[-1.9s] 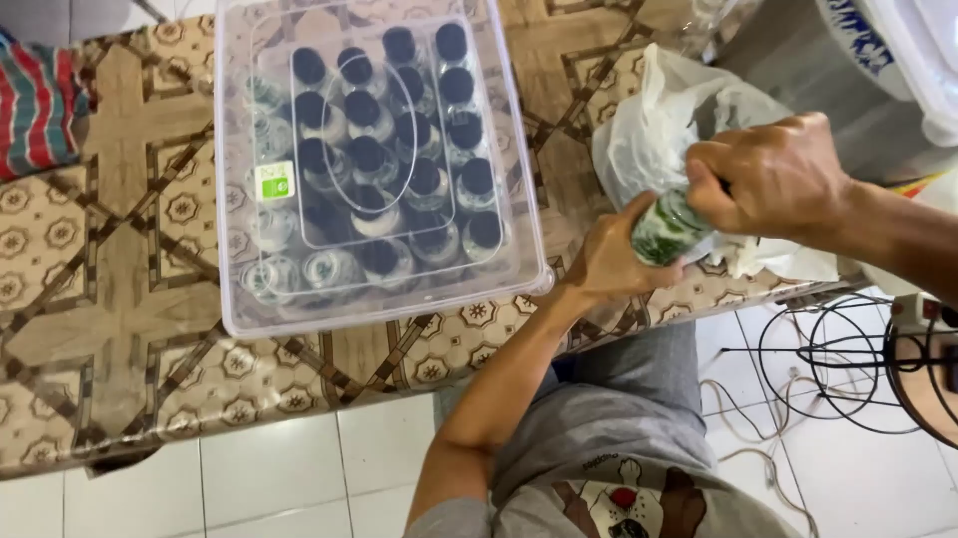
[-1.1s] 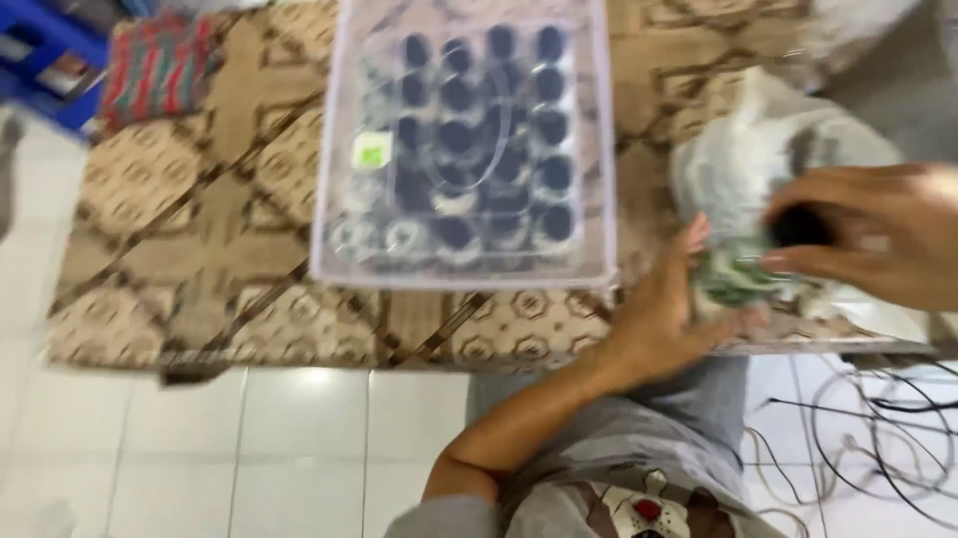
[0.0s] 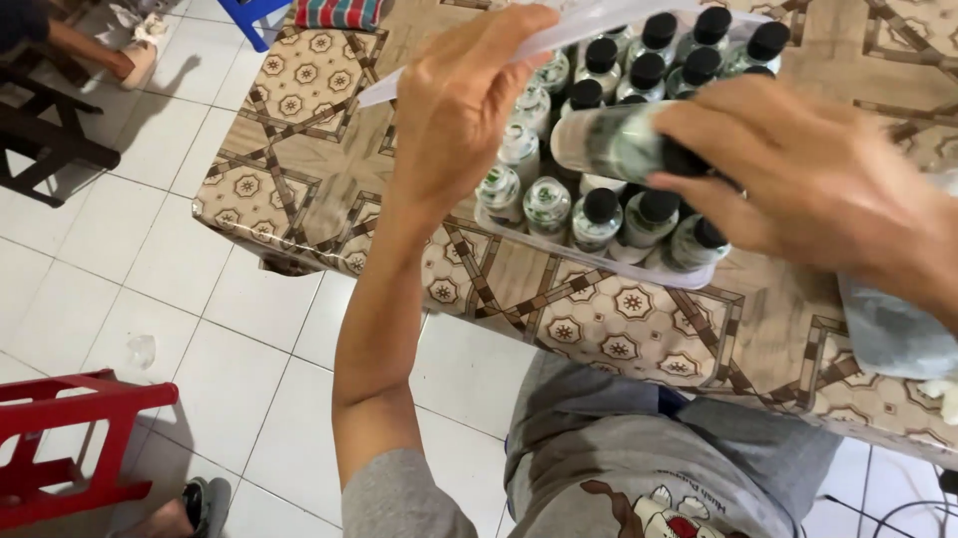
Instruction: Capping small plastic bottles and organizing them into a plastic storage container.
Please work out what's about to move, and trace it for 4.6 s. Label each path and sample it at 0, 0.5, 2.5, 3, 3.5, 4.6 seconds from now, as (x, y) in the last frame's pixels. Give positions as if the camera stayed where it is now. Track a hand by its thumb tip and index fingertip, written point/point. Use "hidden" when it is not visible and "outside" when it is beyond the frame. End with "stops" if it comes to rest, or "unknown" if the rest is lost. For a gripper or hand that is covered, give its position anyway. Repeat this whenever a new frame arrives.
clear plastic container lid: (554, 30) (603, 24) (403, 121) (490, 114) (647, 114) (623, 125)
small plastic bottle of white and green drink: (629, 142) (570, 152) stops
small plastic bottle of white and green drink: hidden hidden hidden hidden outside (893, 253)
left hand: (540, 43)/(550, 19) (555, 52)/(557, 27) (375, 145)/(365, 104) (462, 144)/(443, 119) (665, 209)/(670, 217) (894, 349)/(891, 268)
right hand: (671, 184)/(672, 120) (568, 151)/(577, 118) unknown

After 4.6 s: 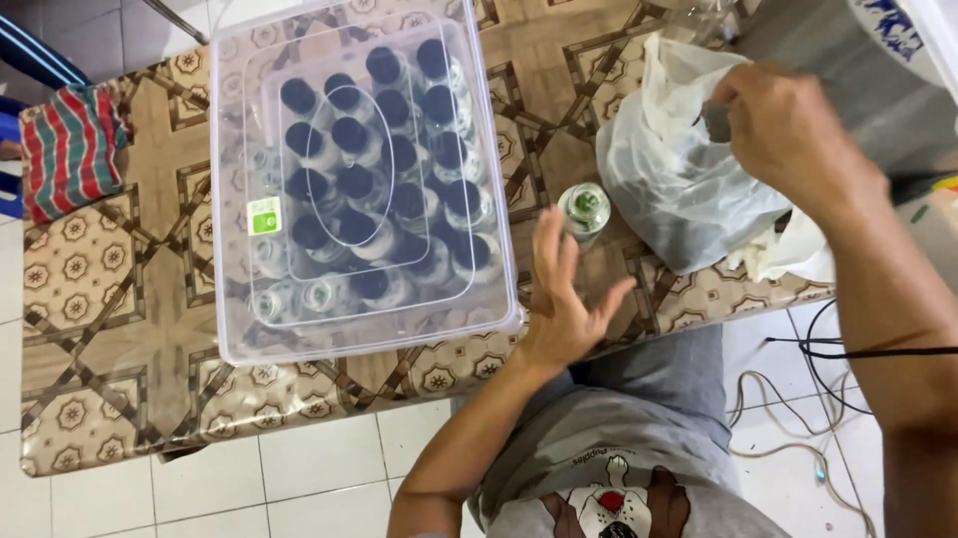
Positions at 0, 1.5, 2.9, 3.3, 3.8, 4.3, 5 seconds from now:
small plastic bottle of white and green drink: (581, 214) (602, 235) (602, 235) (601, 279) (625, 283) (622, 301) (618, 260)
black bottle cap: hidden (619, 219) (622, 218) (631, 232) (680, 223) (663, 236) (636, 236)
left hand: (636, 281)/(571, 239) (629, 256)/(613, 193) (646, 264)/(627, 193) (649, 302)/(656, 257) (614, 317)/(658, 259) (640, 317)/(673, 284) (660, 294)/(655, 225)
right hand: (744, 101)/(714, 105) (629, 229)/(591, 202) (641, 239)/(610, 220) (634, 263)/(638, 222) (649, 248)/(690, 219) (628, 254)/(676, 235) (631, 281)/(621, 221)

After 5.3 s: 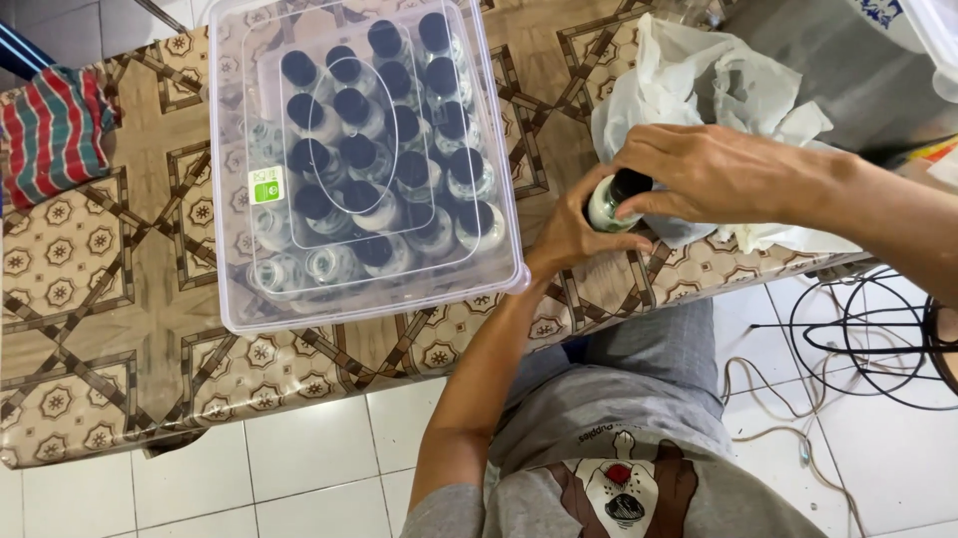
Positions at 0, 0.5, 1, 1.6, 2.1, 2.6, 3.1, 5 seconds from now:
clear plastic container lid: (364, 155) (364, 155) (364, 155) (364, 155) (364, 155) (364, 149) (170, 97) (106, 133)
small plastic bottle of white and green drink: (615, 203) (623, 195) (636, 209) (646, 173) (642, 181) (677, 116) (508, 107) hidden
black bottle cap: (630, 185) (647, 148) (678, 173) (706, 119) (689, 114) (637, 93) (583, 71) hidden
left hand: (646, 248)/(636, 173) (575, 177)/(621, 183) (590, 168)/(639, 210) (557, 177)/(606, 176) (565, 174)/(615, 188) (392, 286)/(425, 246) (67, 173)/(90, 158) (51, 173)/(38, 156)
right hand: (626, 216)/(613, 172) (625, 178)/(646, 135) (648, 202)/(683, 152) (685, 92)/(725, 141) (654, 159)/(664, 121) (636, 112)/(645, 77) (540, 124)/(528, 73) (263, 155)/(232, 114)

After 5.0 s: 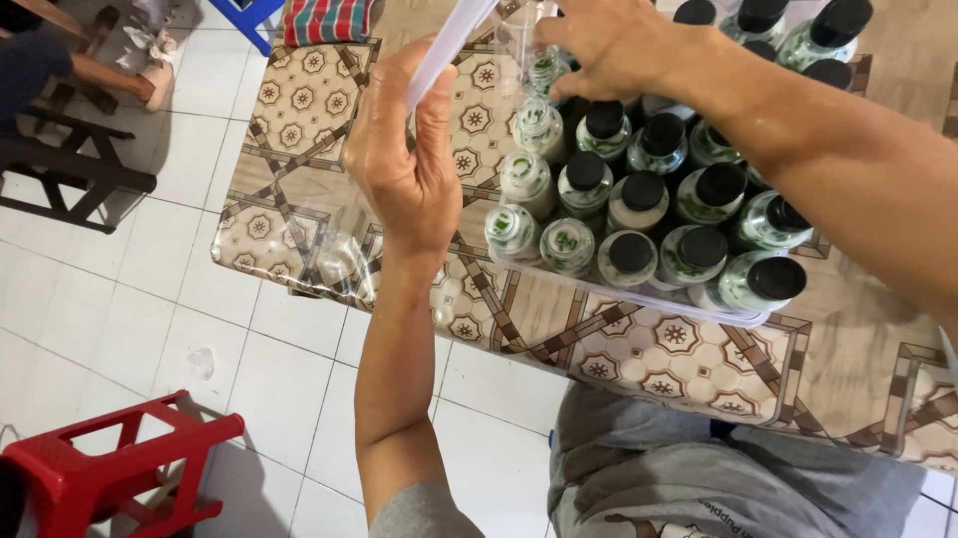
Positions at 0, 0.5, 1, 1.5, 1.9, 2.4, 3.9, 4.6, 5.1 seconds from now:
clear plastic container lid: (454, 33) (437, 37) (418, 17) (708, 133) (701, 167) stops
small plastic bottle of white and green drink: (548, 75) (552, 63) (742, 133) outside (938, 309) (939, 302) (941, 291) outside (936, 309)
left hand: (435, 77)/(432, 54) (413, 90)/(412, 61) (404, 93)/(396, 65) (686, 258)/(707, 262) (707, 312)/(727, 335) outside/(906, 246) outside outside outside
right hand: (550, 98)/(541, 41) (535, 73)/(568, 43) unknown

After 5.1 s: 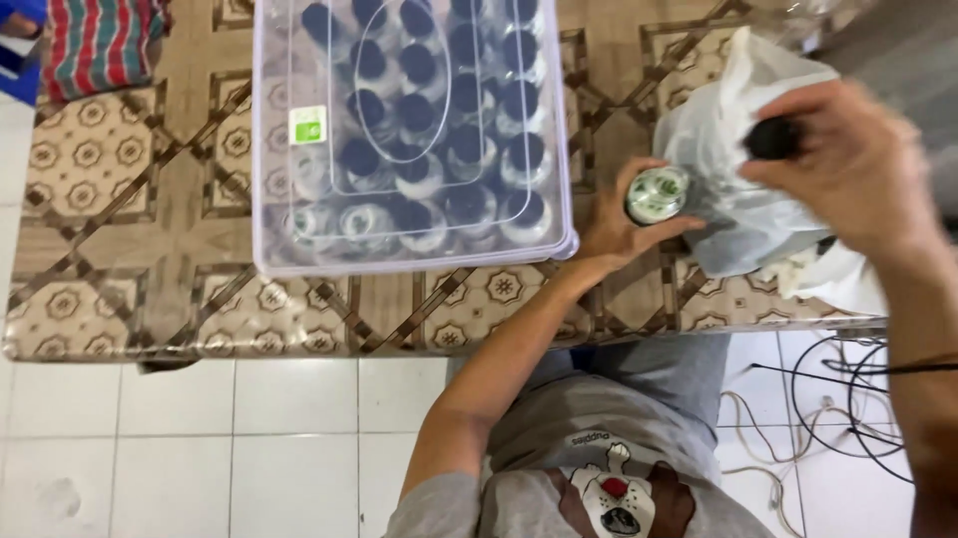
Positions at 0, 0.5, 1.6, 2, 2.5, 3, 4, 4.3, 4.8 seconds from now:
small plastic bottle of white and green drink: (656, 196) (655, 200) (659, 205) (657, 204) (665, 217) (681, 231) (676, 253) (691, 255) (704, 203)
black bottle cap: (772, 139) (675, 182) (677, 186) (679, 188) (701, 185) (710, 212) (719, 243) (757, 253) (794, 172)
left hand: (692, 228)/(666, 169) (696, 229)/(674, 161) (670, 178)/(675, 195) (672, 190)/(682, 157) (682, 255)/(682, 179) (711, 275)/(706, 207) (670, 202)/(692, 253) (651, 199)/(671, 253) (612, 182)/(665, 198)
right hand: (744, 171)/(764, 116) (681, 208)/(644, 161) (679, 204)/(637, 160) (677, 209)/(642, 171) (701, 209)/(677, 175) (710, 246)/(705, 205) (722, 273)/(724, 218) (723, 258)/(774, 225) (774, 141)/(797, 178)

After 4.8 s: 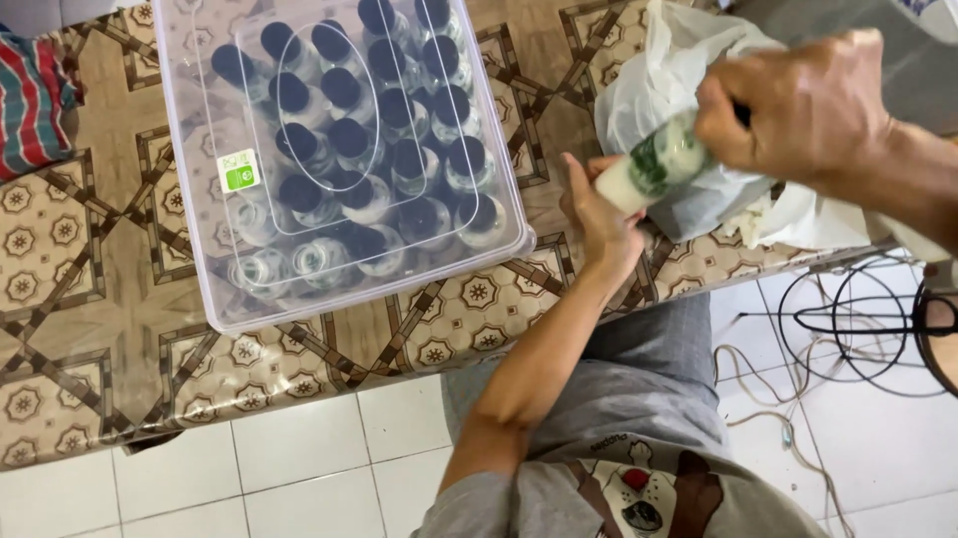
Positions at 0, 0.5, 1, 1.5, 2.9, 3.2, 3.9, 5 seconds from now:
clear plastic container lid: (337, 142) (337, 142) (337, 142) (337, 142) (104, 127) (71, 162) (117, 183) (79, 214)
small plastic bottle of white and green drink: (659, 161) (656, 173) (669, 201) (651, 181) outside (166, 78) (252, 112) hidden
black bottle cap: (738, 114) (714, 130) (741, 176) (705, 137) hidden hidden (240, 90) hidden
left hand: (566, 160)/(621, 165) (607, 136)/(651, 172) (607, 154)/(641, 190) (574, 175)/(615, 189) (115, 208)/(81, 158) (93, 236)/(91, 202) (146, 261)/(93, 245) (122, 307)/(103, 303)
right hand: (713, 86)/(742, 118) (699, 185)/(725, 92) (707, 186)/(737, 156) (689, 110)/(721, 125) outside (180, 48)/(178, 36) (254, 122)/(247, 92) (269, 169)/(233, 143)

